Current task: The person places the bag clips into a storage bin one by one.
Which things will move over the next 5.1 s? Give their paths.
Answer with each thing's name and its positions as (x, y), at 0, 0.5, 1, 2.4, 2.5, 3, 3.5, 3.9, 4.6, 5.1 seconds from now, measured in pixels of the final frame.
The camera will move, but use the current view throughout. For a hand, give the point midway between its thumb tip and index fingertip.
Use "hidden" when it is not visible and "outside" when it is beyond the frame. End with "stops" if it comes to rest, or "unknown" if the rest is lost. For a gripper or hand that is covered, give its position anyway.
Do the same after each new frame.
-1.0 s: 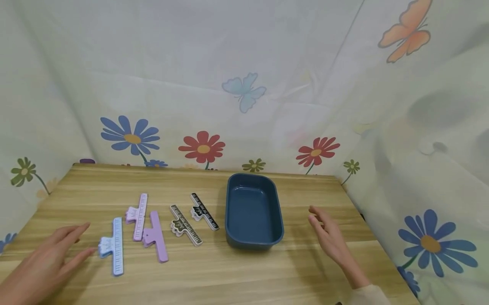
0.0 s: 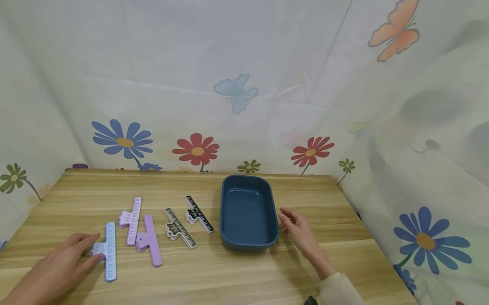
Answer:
light blue bag clip: (109, 251) (108, 251) (108, 251) (105, 237) (109, 235) (129, 223) (156, 215) (179, 213) (208, 208) (224, 205)
left hand: (103, 243) (104, 249) (103, 250) (109, 224) (113, 222) (133, 212) (159, 204) (181, 203) (210, 197) (225, 195)

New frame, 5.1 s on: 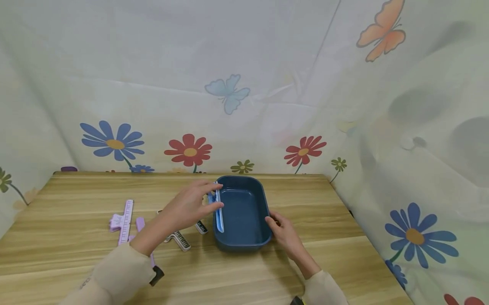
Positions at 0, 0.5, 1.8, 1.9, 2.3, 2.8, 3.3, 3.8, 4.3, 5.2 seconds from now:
light blue bag clip: (217, 206) (233, 207) (256, 213) (255, 215) (258, 218) (257, 220) (253, 221) stops
left hand: (218, 195) (234, 196) (257, 201) (256, 203) (257, 206) (257, 208) (252, 207) (252, 203) (252, 200) (229, 193)

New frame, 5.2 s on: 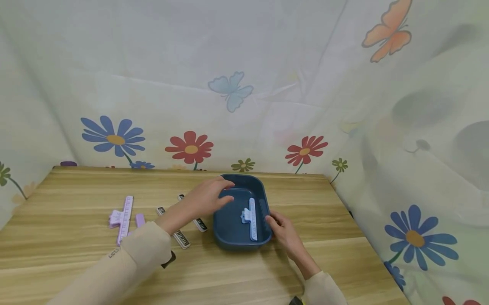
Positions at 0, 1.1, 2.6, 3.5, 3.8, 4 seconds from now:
left hand: (230, 192) (180, 189) (123, 200) (113, 211) stops

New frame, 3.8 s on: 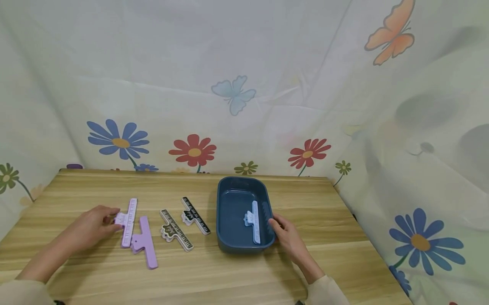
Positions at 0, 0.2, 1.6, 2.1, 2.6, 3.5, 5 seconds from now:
lilac bag clip with piano-key print: (128, 222) (128, 222) (125, 221) (127, 212) (132, 209) (152, 205) (218, 205)
left hand: (119, 216) (119, 216) (124, 212) (128, 204) (134, 200) (152, 195) (217, 196)

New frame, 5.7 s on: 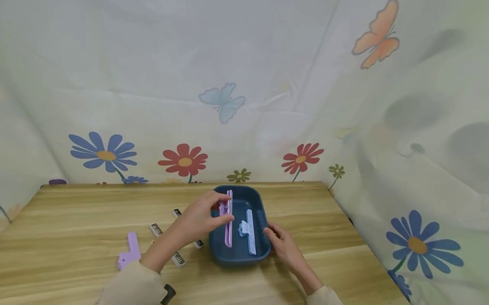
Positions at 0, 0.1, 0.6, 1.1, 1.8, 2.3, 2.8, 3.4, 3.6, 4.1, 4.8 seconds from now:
lilac bag clip with piano-key print: (228, 217) (231, 216) (241, 219) (246, 221) (253, 227) (257, 229) stops
left hand: (229, 208) (230, 207) (241, 210) (248, 211) (254, 216) (256, 219) (257, 219) (252, 217) (249, 214) (237, 209) (214, 205)

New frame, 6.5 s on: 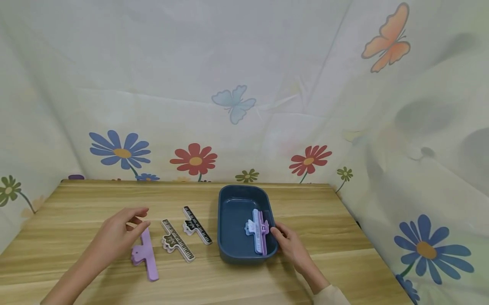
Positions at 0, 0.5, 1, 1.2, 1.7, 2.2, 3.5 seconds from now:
plain purple bag clip: (147, 253) (147, 253) (147, 253) (148, 253) (148, 253) (147, 253) (137, 242)
left hand: (147, 215) (141, 227) (144, 242) (144, 245) (144, 246) (142, 248) (136, 232)

